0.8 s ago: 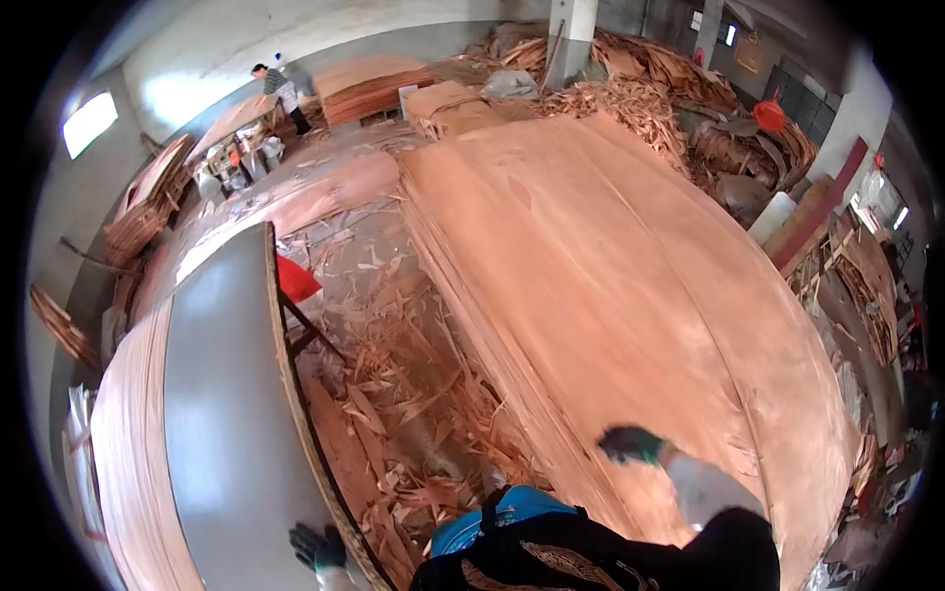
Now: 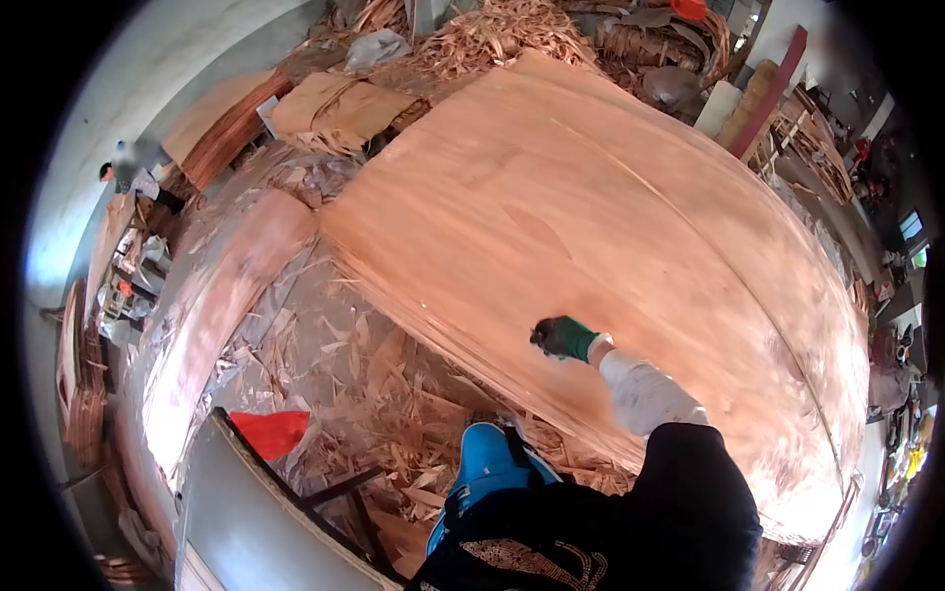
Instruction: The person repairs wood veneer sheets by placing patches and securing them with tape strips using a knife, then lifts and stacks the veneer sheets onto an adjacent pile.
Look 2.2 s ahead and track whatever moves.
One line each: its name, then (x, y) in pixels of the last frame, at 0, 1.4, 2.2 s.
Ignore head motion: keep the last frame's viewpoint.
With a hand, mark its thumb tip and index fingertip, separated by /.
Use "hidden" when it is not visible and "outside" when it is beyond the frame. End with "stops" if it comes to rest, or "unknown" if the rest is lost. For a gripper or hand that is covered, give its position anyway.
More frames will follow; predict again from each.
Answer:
small knife: (536, 335) (381, 391) outside
left hand: (360, 478)/(350, 471) (428, 517)/(425, 512) outside
right hand: (534, 330)/(532, 330) (389, 379)/(366, 380) outside

